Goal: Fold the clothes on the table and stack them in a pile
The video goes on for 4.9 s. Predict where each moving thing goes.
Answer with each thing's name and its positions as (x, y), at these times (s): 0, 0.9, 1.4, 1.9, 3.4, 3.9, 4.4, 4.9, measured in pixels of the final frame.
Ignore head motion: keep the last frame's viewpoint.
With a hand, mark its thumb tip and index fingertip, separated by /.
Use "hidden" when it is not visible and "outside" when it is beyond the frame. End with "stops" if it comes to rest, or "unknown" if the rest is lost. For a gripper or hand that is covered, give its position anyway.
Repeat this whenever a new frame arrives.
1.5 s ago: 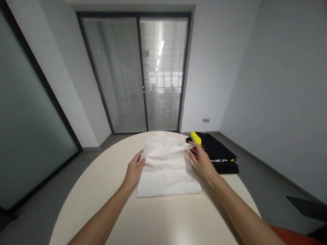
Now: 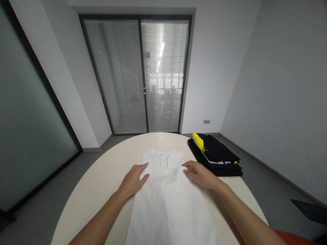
white shirt: (168, 197) (169, 204) (169, 205) (169, 206) (170, 197) stops
left hand: (147, 173)/(148, 164) (147, 181)/(148, 179) (147, 190)/(152, 187) (150, 191)/(154, 188) (143, 165)/(144, 165) (143, 167)/(145, 164) (144, 168)/(146, 163) (160, 184)/(159, 170)
right hand: (184, 170)/(183, 168) (191, 187)/(193, 181) (185, 190)/(178, 184) (184, 186)/(179, 184) (189, 162)/(190, 163) (190, 161)/(188, 156) (188, 162)/(188, 152) (171, 177)/(169, 165)

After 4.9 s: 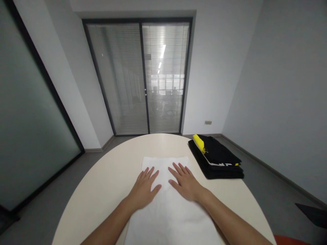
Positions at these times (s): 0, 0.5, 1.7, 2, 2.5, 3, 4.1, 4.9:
white shirt: (168, 201) (168, 201) (168, 201) (168, 201) (168, 201) (168, 201) (170, 196) (170, 191)
left hand: (159, 186)/(158, 172) (158, 185)/(159, 171) outside outside (170, 198)/(171, 181) (148, 173)/(146, 165) (149, 167)/(146, 157) (145, 161)/(144, 157)
right hand: (171, 179)/(169, 167) (171, 186)/(166, 171) (177, 175)/(173, 165) (177, 175)/(173, 165) (177, 175)/(174, 165) (180, 168)/(181, 160) (183, 160)/(183, 159) (189, 159)/(188, 156)

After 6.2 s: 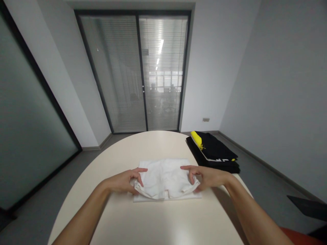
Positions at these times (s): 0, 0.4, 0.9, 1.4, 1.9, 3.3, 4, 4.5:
white shirt: (166, 180) (165, 179) (163, 180) (162, 179) (168, 176) (177, 172) (209, 136) (210, 140)
left hand: (137, 196)/(141, 188) (147, 172)/(149, 168) (154, 194)/(158, 170) (147, 171)/(151, 165) (158, 190)/(163, 175) (152, 173)/(153, 165) stops
right hand: (197, 194)/(194, 186) (181, 172)/(182, 169) (176, 201)/(166, 172) (182, 187)/(173, 171) (176, 172)/(173, 161) (181, 150)/(181, 148) (211, 120)/(210, 121) unknown

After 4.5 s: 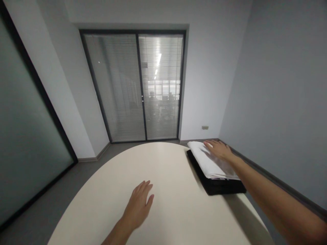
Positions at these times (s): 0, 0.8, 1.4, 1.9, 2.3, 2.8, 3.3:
white shirt: (213, 156) (216, 164) (216, 164) (216, 164) (210, 161) (218, 159) (288, 183)
left hand: (151, 195)/(153, 186) (155, 198)/(154, 183) (154, 199)/(154, 186) (154, 199)/(154, 186) (154, 198)/(154, 186) (152, 196)/(154, 182) (157, 145)/(159, 134)

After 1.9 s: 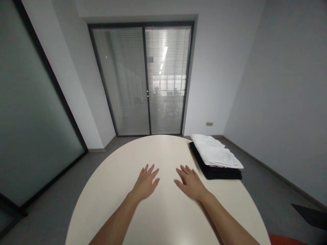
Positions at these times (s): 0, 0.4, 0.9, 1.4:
white shirt: (215, 152) (210, 150) (216, 146) (255, 145)
left hand: (158, 179)/(158, 169) (158, 179)/(159, 170) (157, 176)/(158, 166) (163, 127)/(165, 121)
right hand: (176, 179)/(176, 169) (219, 148)/(223, 146) (215, 126)/(216, 125) outside

